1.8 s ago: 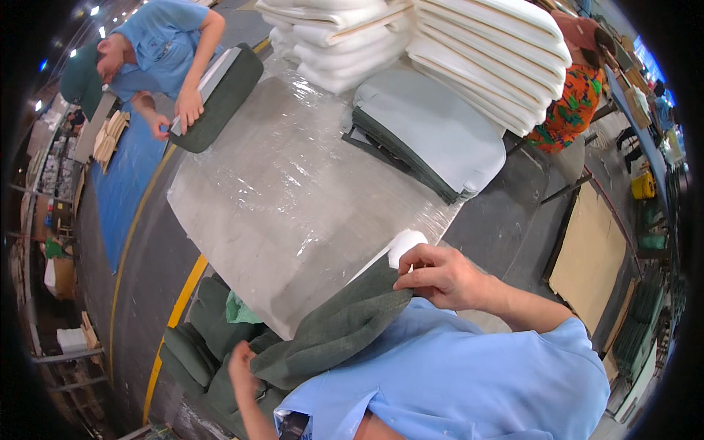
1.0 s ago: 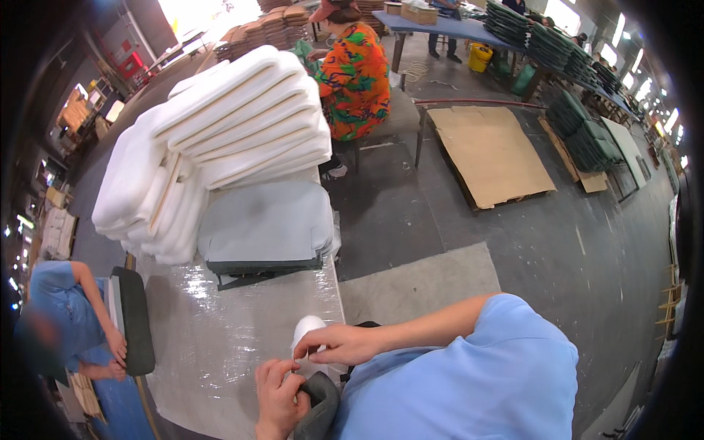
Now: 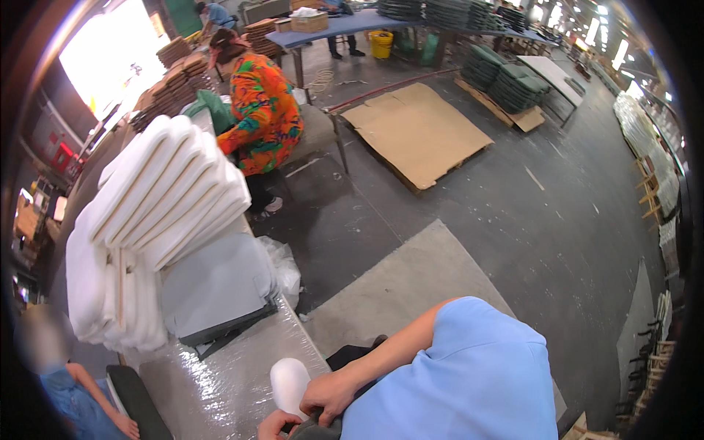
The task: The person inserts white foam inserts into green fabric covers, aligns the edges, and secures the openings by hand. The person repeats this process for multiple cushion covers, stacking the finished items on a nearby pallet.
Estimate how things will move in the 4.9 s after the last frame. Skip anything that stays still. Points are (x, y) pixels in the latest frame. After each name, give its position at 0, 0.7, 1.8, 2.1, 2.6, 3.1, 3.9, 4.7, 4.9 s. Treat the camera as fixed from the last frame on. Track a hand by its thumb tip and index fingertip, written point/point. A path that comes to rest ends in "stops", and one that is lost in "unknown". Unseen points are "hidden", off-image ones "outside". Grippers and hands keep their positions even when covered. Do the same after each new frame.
green fabric cushion cover with white foam insert: (312, 430) (309, 429) (315, 439) outside outside (305, 434) (299, 410) (332, 403) (340, 401)
left hand: (302, 426)/(301, 420) (300, 406)/(306, 411) (322, 405)/(313, 415) (324, 403)/(318, 405) (324, 404)/(315, 410) (308, 390)/(293, 388) (291, 361)/(297, 373) (314, 341)/(317, 351) (317, 340)/(320, 350)
right hand: (327, 428)/(317, 413) (315, 421)/(312, 406) (329, 408)/(325, 405) (341, 414)/(342, 406) (331, 409)/(336, 401) (316, 395)/(310, 387) (297, 364)/(307, 366) (321, 348)/(323, 358) (325, 350)/(324, 358)

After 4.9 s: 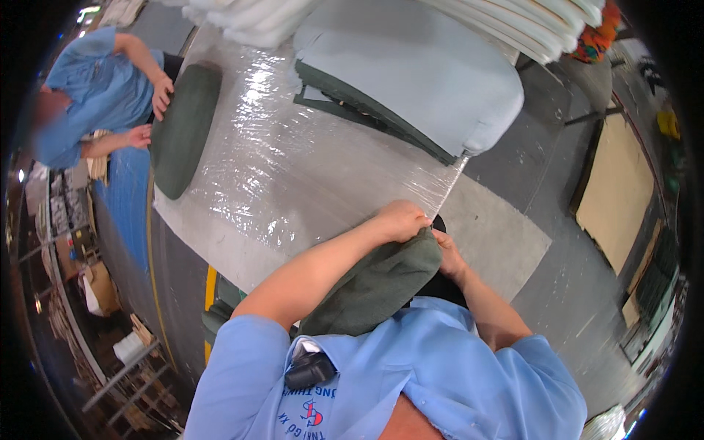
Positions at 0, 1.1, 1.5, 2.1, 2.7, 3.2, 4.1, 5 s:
green fabric cushion cover with white foam insert: (374, 284) (362, 286) (344, 313) (330, 316) (302, 292) (292, 296) (321, 325) (314, 336)
left hand: (431, 223)/(417, 226) (330, 283)/(327, 283) (314, 294)/(315, 301) (350, 307)/(352, 292) (279, 286)/(284, 269) (295, 231)/(310, 226) (330, 294)/(329, 288) (338, 311)/(330, 309)
right hand: (421, 234)/(410, 235) (456, 234)/(450, 212) (387, 339)/(328, 325) (363, 325)/(307, 311) (310, 317)/(291, 280) (281, 352)/(293, 312) (391, 316)/(389, 306) (357, 309)/(359, 299)

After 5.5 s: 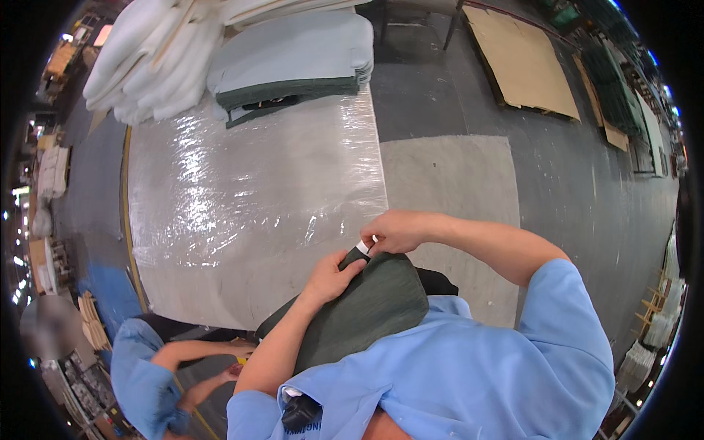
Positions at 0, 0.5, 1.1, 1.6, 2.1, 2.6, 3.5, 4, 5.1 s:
green fabric cushion cover with white foam insert: (354, 310) (337, 298) (350, 285) (365, 292) (371, 296) (351, 283) (353, 280) (345, 280) (365, 286)
left hand: (361, 263)/(353, 266) (335, 244)/(340, 250) (349, 229)/(352, 238) (372, 237)/(360, 245) (377, 228)/(364, 237) (362, 216)/(358, 221) (376, 209)/(360, 217) (367, 229)/(359, 236) (399, 245)/(379, 239)
right hand: (372, 256)/(372, 246) (381, 253)/(376, 247) (396, 239)/(390, 245) (399, 231)/(380, 234) (392, 242)/(376, 248) (392, 243)/(381, 247) (378, 274)/(377, 273) (382, 272)/(381, 267) (420, 247)/(419, 249)

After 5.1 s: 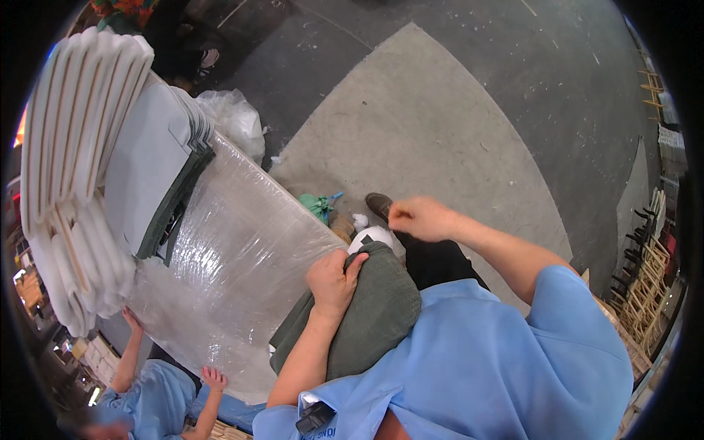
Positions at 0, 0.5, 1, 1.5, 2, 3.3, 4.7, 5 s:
green fabric cushion cover with white foam insert: (361, 317) (361, 315) (369, 309) (375, 302) (363, 303) (365, 292) (343, 325) (344, 312)
left hand: (365, 255)/(344, 262) (365, 255)/(348, 258) (374, 245)/(362, 251) (367, 226)/(359, 229) (356, 230)/(346, 232) (324, 225)/(323, 206) (388, 299)/(350, 273) (386, 288)/(359, 262)
right hand: (390, 235)/(392, 234) (370, 240)/(367, 237) (375, 232)/(384, 236) (373, 222)/(378, 232) (357, 234)/(355, 245) (374, 223)/(365, 249) (369, 250)/(363, 265) (390, 228)/(375, 252)

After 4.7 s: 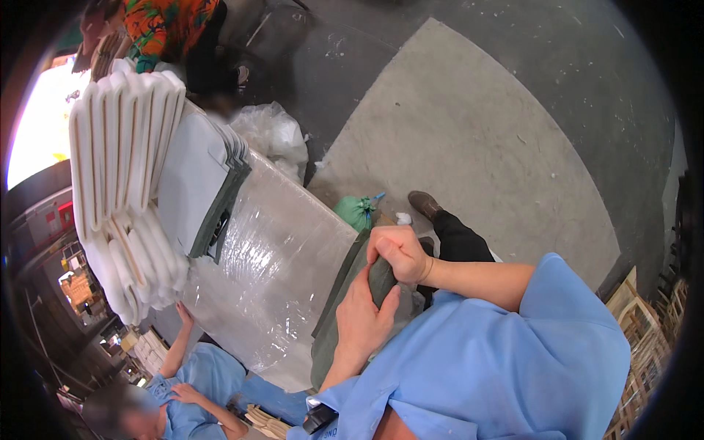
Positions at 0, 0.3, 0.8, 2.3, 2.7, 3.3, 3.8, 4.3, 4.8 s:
green fabric cushion cover with white foam insert: (354, 310) (359, 300) (370, 295) (280, 331) (355, 298) (366, 288) (367, 286) (367, 285) (377, 279)
left hand: (398, 289)/(366, 265) (397, 280)/(378, 256) (374, 262)/(374, 250) (295, 359)/(275, 346) (351, 342)/(331, 327) (372, 203)/(373, 213) (388, 224)/(384, 222) (390, 229)/(384, 227) (394, 211)/(394, 217)
right hand: (375, 244)/(375, 258) (399, 224)/(389, 247) (385, 205)/(384, 231) (386, 281)/(373, 259) (379, 248)/(379, 245) (392, 238)/(385, 245) (397, 227)/(390, 237) (400, 228)/(392, 238) (403, 217)/(395, 229)

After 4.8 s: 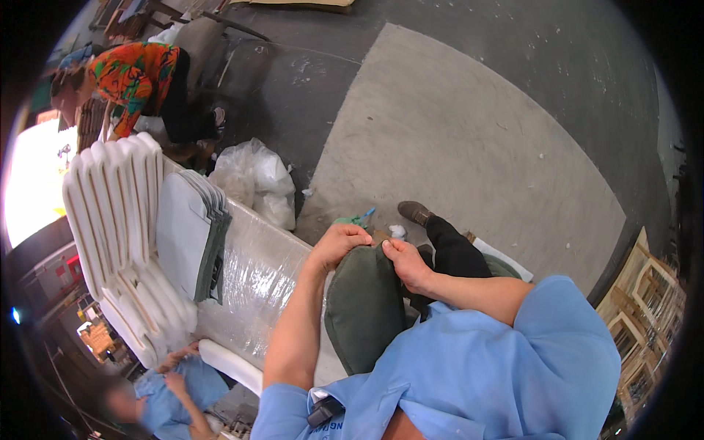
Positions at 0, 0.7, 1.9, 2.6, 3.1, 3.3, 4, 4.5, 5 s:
green fabric cushion cover with white foam insert: (364, 306) (399, 290) (394, 297) (391, 294) (385, 311) stops
left hand: (369, 238)/(371, 243) (376, 219)/(375, 227) (373, 235)/(374, 244) (370, 228)/(374, 232) (343, 285)/(345, 280) (360, 316)/(366, 311) (367, 335)/(373, 336) stops
right hand: (382, 241)/(375, 254) (385, 219)/(378, 232) (372, 225)/(378, 233) (368, 215)/(364, 238) (350, 204)/(362, 238) (318, 221)/(338, 254) (323, 284)/(335, 277) (316, 279)/(332, 276) (310, 279)/(326, 275)

